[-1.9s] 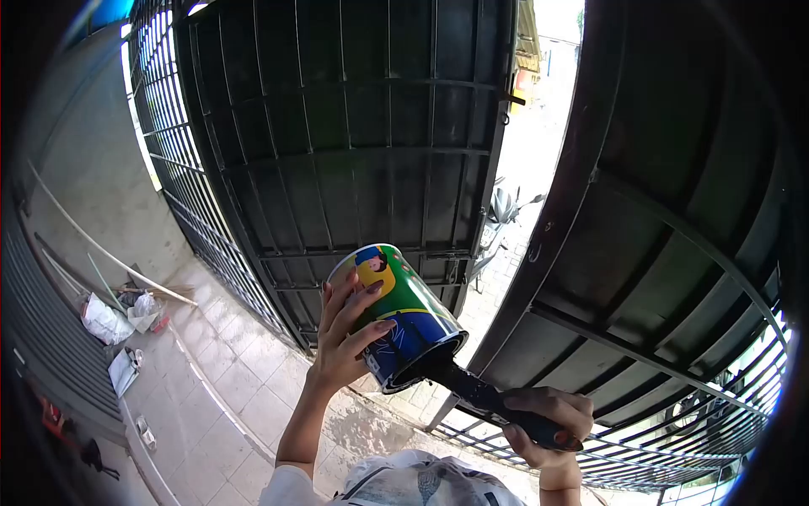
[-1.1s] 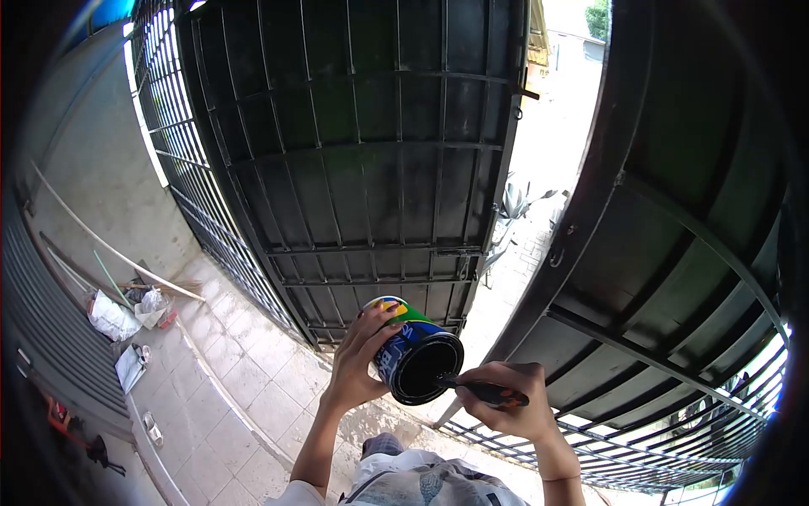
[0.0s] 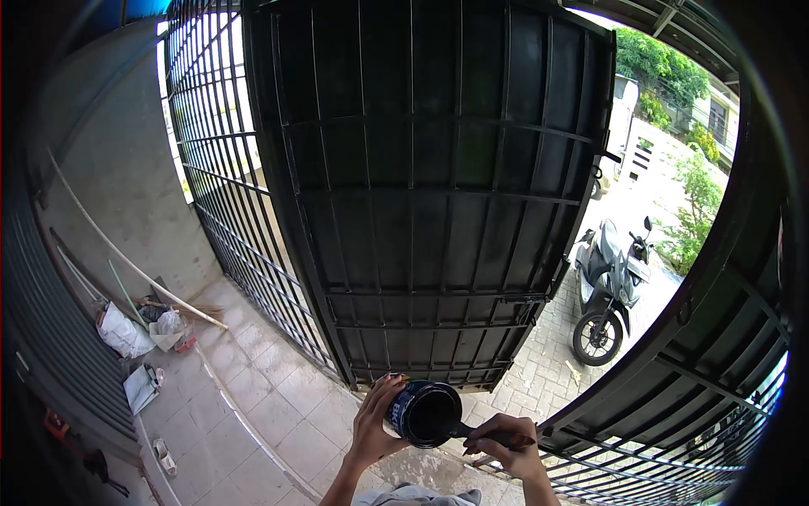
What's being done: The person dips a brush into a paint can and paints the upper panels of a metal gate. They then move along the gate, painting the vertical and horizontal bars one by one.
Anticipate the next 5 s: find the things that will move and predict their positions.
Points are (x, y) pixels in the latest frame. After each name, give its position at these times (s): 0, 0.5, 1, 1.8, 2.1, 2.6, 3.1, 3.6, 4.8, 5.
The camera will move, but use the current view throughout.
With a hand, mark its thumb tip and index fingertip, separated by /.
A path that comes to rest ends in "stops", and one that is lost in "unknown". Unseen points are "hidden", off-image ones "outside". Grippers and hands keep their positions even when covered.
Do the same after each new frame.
open can of black paint: (423, 412) (402, 422) (400, 417) (382, 407) (378, 385) (360, 250) (340, 196) (333, 234) (327, 252) (327, 254)
paintbrush with black and orange handle: (483, 434) (460, 444) (460, 439) (436, 422) (439, 391) (400, 203) (347, 83) (335, 111) (328, 107) (322, 38)
left hand: (420, 431)/(403, 385) (404, 443)/(382, 394) (403, 441)/(380, 389) (393, 440)/(364, 383) (391, 419)/(362, 360) (375, 281)/(345, 237) (351, 222)/(331, 188) (337, 258)/(325, 225) (334, 273)/(322, 245) (335, 275)/(322, 246)
right hand: (474, 442)/(472, 434) (455, 451)/(452, 445) (461, 443)/(455, 439) (440, 430)/(431, 412) (438, 393)/(428, 386) (401, 210)/(394, 200) (344, 88)/(345, 82) (340, 115)/(339, 108) (326, 111)/(328, 107) (315, 47)/(315, 42)

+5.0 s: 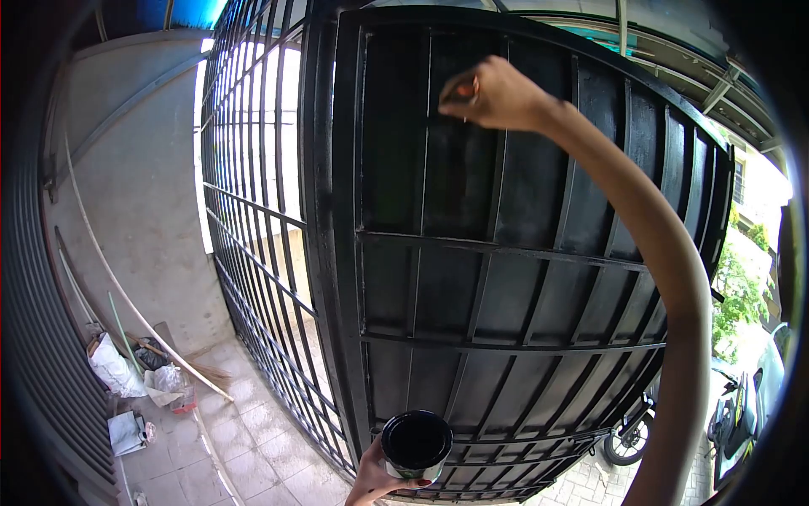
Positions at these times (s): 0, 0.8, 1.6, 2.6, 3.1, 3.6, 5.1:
open can of black paint: (416, 447) (413, 449) (417, 450) (409, 454) (412, 452) (410, 455) (410, 471)
paintbrush with black and orange handle: (460, 92) (455, 26) (453, 48) (473, 53) (473, 61) (482, 142) (476, 180)
left hand: (430, 482)/(404, 429) (428, 485)/(401, 433) (433, 486)/(407, 435) (416, 490)/(389, 439) (422, 490)/(396, 438) (421, 493)/(394, 440) outside/(399, 455)
right hand: (446, 107)/(443, 97) (445, 35)/(445, 26) (449, 54)/(448, 45) (476, 56)/(471, 49) (478, 72)/(487, 69) (472, 160)/(470, 152) (461, 190)/(462, 191)

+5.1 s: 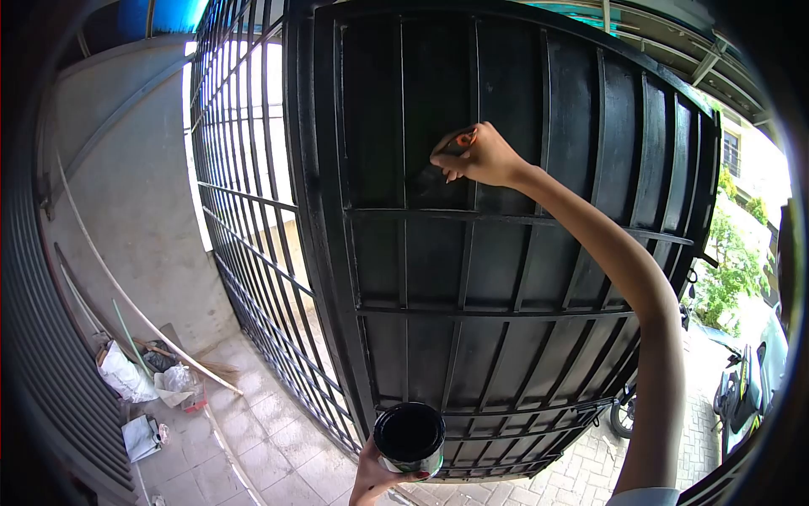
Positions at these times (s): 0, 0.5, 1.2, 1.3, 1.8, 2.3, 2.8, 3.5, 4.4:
open can of black paint: (410, 439) (413, 436) (412, 437) (411, 437) (410, 439) (413, 440) (407, 440) (374, 438) (346, 435)
paintbrush with black and orange handle: (450, 152) (444, 141) (453, 146) (450, 147) (455, 190) (463, 110) (471, 95) (373, 162) (362, 101)
left hand: (428, 477)/(398, 424) (433, 474)/(402, 421) (431, 475)/(403, 423) (430, 474)/(401, 423) (429, 477)/(399, 424) (431, 477)/(402, 423) (424, 479)/(395, 424) (388, 478)/(364, 422) (356, 472)/(340, 415)
right hand: (436, 161)/(438, 163) (428, 153)/(432, 151) (450, 159)/(455, 157) (443, 162)/(448, 160) (462, 199)/(464, 195) (464, 132)/(464, 122) (465, 110)/(468, 101) (363, 177)/(369, 177) (347, 115)/(349, 110)

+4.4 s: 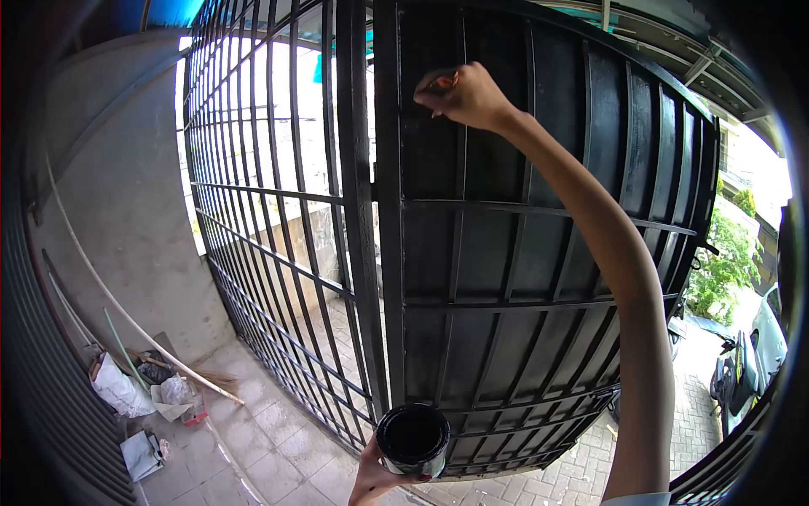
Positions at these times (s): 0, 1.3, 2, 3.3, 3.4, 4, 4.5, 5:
open can of black paint: (413, 440) (412, 443) (429, 436) (439, 426) (439, 426) (435, 429) (433, 432) (430, 436)
paintbrush with black and orange handle: (436, 86) (458, 126) (457, 42) (425, 16) (428, 22) (422, 200) (432, 63) (492, 153)
left hand: (432, 478)/(401, 421) (430, 480)/(401, 423) (455, 469)/(421, 420) (460, 459)/(418, 418) stops
right hand: (420, 99)/(420, 94) (447, 140)/(445, 137) (444, 53)/(442, 49) (421, 19)/(416, 11) (422, 26)/(419, 20) (439, 194)/(439, 185) (430, 77)/(443, 69) (482, 156)/(485, 154)

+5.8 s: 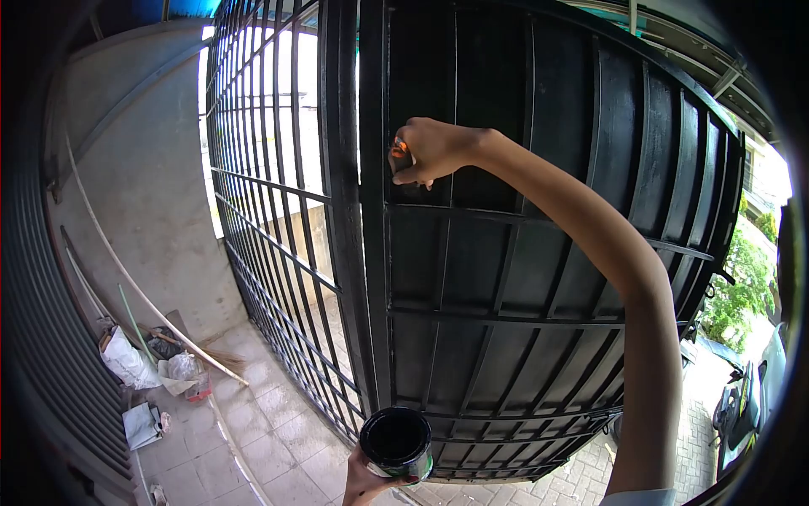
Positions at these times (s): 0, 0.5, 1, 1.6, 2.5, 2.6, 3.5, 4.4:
open can of black paint: (397, 443) (388, 445) (410, 444) (411, 449) (422, 442) (422, 442) (423, 444) (437, 444)
paintbrush with black and orange handle: (402, 161) (437, 136) (476, 159) (496, 169) (533, 57) (521, 20) (498, 50) (541, 124)
left hand: (416, 479)/(385, 429) (411, 481)/(379, 431) (426, 479)/(396, 429) (431, 484)/(400, 432) (438, 478)/(410, 426) unknown
right hand: (398, 178)/(407, 177) (431, 154)/(440, 150) (466, 166)/(469, 168) (483, 177)/(485, 176) (519, 71)/(519, 68) (508, 30)/(508, 25) (496, 59)/(494, 50) (540, 130)/(532, 120)

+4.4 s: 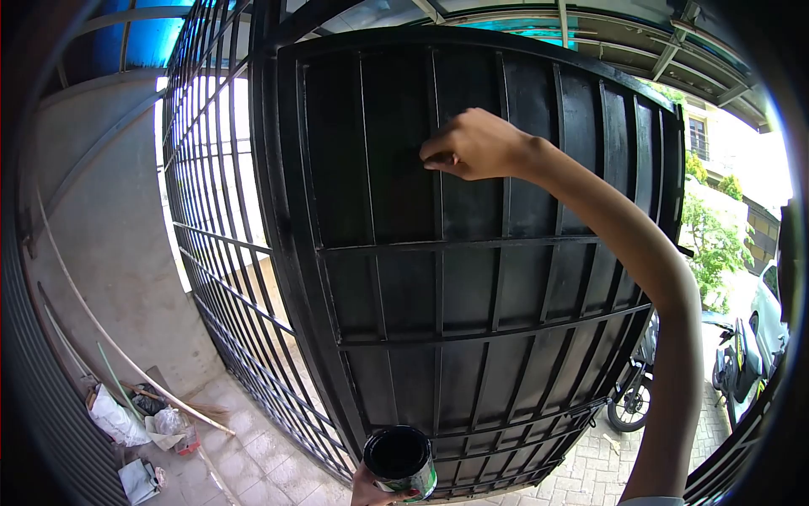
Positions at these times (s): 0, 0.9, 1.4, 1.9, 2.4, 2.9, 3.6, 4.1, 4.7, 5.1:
open can of black paint: (399, 462) hidden hidden hidden hidden (449, 449) (476, 381) (459, 385) (467, 391) (473, 392)
paintbrush with black and orange handle: (437, 156) (470, 69) (471, 187) (460, 60) (472, 78) (511, 70) (493, 63) (484, 48) (481, 49) (495, 48)
right hand: (436, 161)/(428, 154) (456, 75)/(456, 65) (472, 200)/(471, 191) (450, 67)/(450, 58) (461, 87)/(461, 83) (496, 68)/(502, 68) (476, 58)/(481, 58) (465, 43)/(467, 45) (464, 53)/(466, 49) (479, 42)/(477, 48)

